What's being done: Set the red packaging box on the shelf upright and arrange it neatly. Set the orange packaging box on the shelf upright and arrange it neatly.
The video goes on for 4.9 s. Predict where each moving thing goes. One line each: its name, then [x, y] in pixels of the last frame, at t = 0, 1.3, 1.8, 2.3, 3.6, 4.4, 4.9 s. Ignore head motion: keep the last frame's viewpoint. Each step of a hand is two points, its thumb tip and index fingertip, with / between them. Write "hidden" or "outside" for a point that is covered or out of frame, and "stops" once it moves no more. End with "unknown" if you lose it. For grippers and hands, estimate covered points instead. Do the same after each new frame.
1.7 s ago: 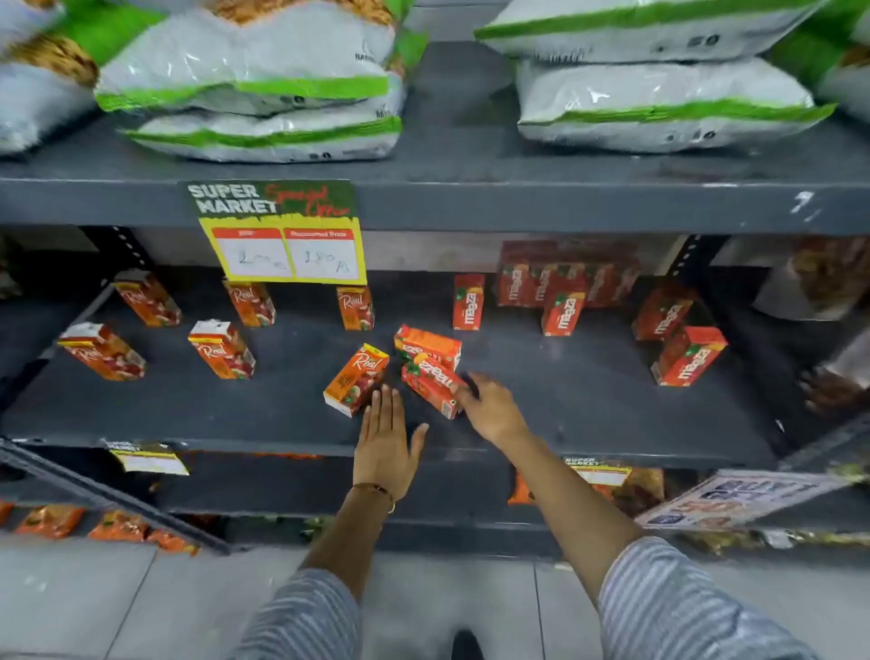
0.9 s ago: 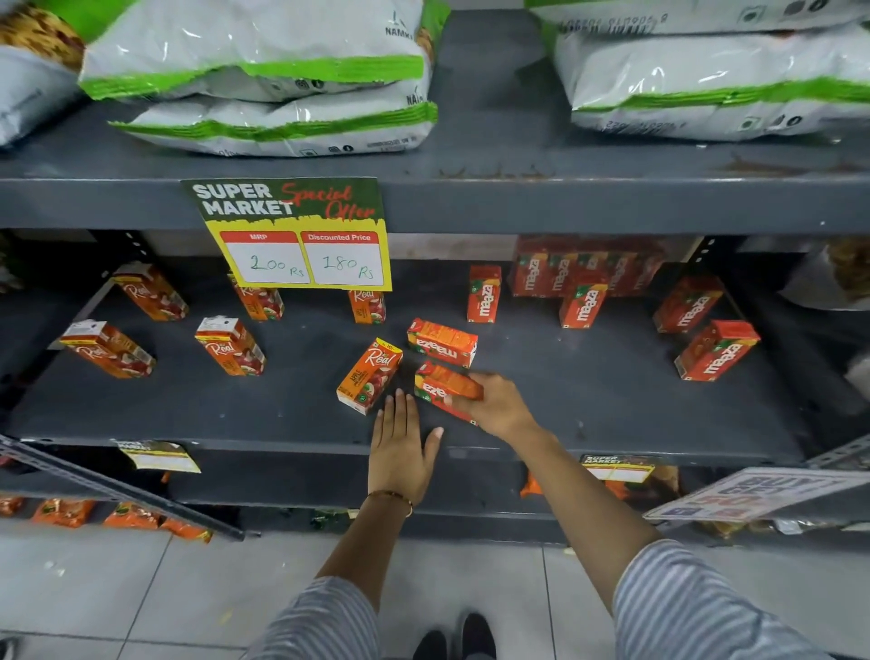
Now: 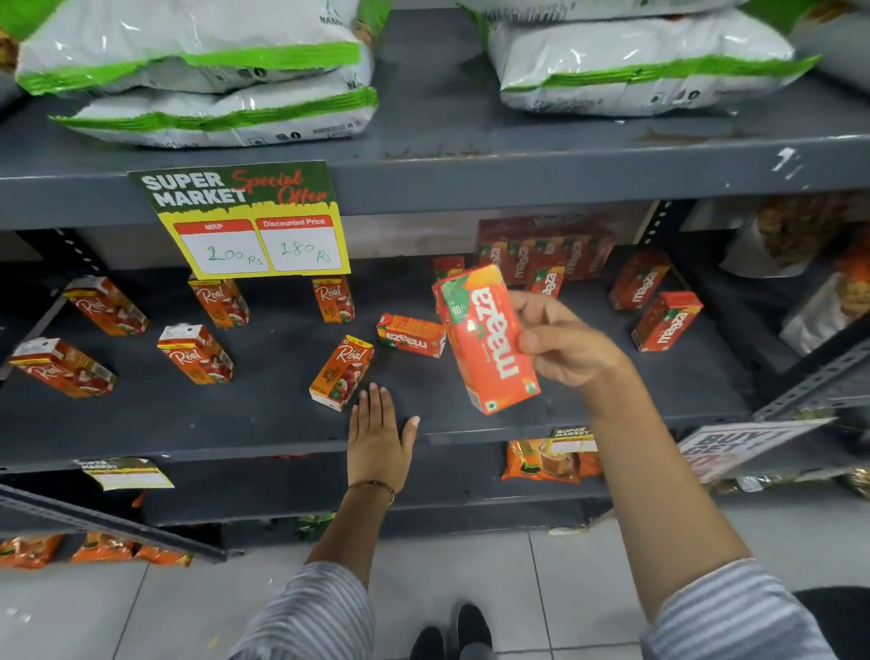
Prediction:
red Maaza juice carton: [487, 339] [565, 327] stops
red Maaza juice carton: [411, 335] [411, 335] [401, 331] [425, 349] [465, 333] stops
left hand: [414, 413]/[380, 390] [414, 407]/[384, 398] [413, 410]/[383, 392] [411, 408]/[384, 398] [412, 409]/[383, 393] [256, 427]/[246, 404] [258, 429]/[246, 406]
right hand: [511, 344]/[470, 323] [569, 360]/[585, 355] [415, 332]/[416, 314] [437, 351]/[433, 346] [474, 353]/[476, 326] [338, 389]/[347, 412] [316, 372]/[347, 378]

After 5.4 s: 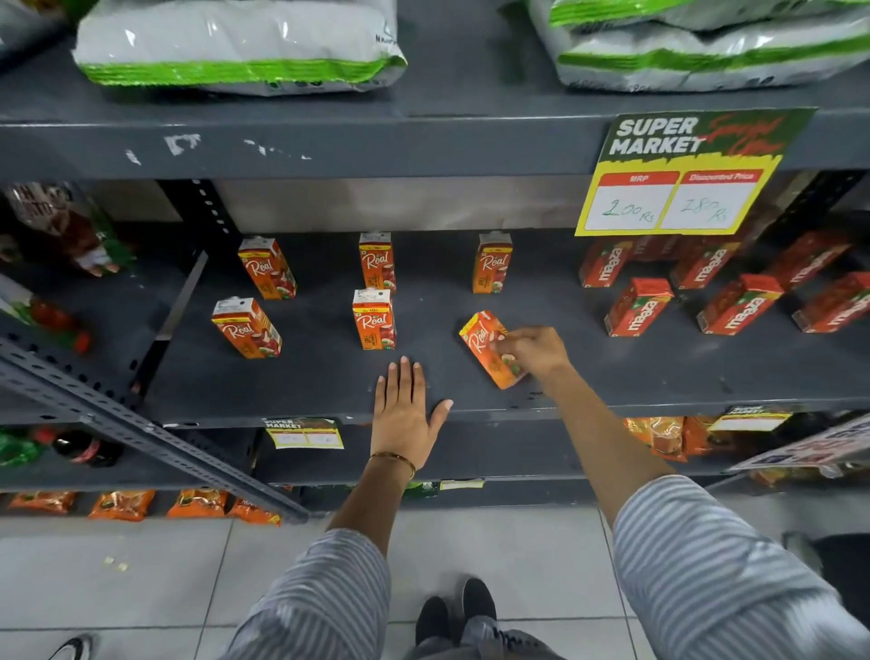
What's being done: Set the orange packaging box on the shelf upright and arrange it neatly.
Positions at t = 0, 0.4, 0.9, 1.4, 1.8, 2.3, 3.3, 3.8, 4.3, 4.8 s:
orange Real juice carton: [492, 350] [528, 317] [498, 321] stops
left hand: [446, 398]/[414, 371] [447, 393]/[414, 371] [447, 393]/[414, 371] [448, 397]/[416, 366] [404, 348]/[348, 330] [400, 336]/[361, 338] [362, 363]/[295, 359] [288, 347]/[239, 350] [286, 347]/[236, 352] [443, 389]/[378, 370]
right hand: [492, 345]/[497, 348] [546, 319]/[512, 299] [504, 339]/[500, 314] [497, 338]/[510, 316] [467, 332]/[500, 323] [472, 333]/[504, 326] [472, 344]/[508, 327] [471, 338]/[502, 326] [470, 337]/[502, 327] [567, 370]/[596, 357]

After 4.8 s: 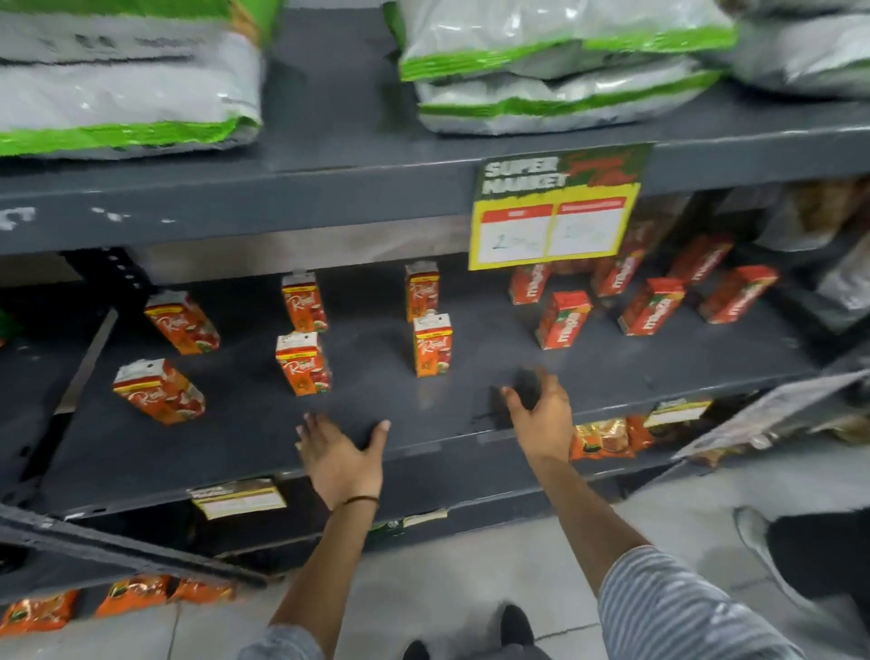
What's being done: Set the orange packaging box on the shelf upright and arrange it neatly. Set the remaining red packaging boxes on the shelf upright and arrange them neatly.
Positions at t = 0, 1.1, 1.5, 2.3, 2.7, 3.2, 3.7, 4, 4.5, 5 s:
red Maaza juice carton: [563, 320] [561, 320] [547, 324] stops
left hand: [385, 426]/[315, 416] [552, 370]/[487, 351] [564, 360]/[512, 332] [577, 338]/[535, 342] [576, 340]/[536, 341] [576, 341]/[538, 343] [574, 339]/[538, 343] [574, 339]/[539, 343] [573, 339]/[538, 343] [566, 358]/[506, 344]
right hand: [504, 390]/[530, 373] [550, 337]/[563, 327] [570, 345]/[572, 324] [636, 325]/[650, 319] [633, 323]/[654, 318] [631, 328]/[654, 323] [629, 326]/[652, 321] [629, 325]/[651, 321] [628, 326]/[650, 322] [655, 341]/[675, 328]

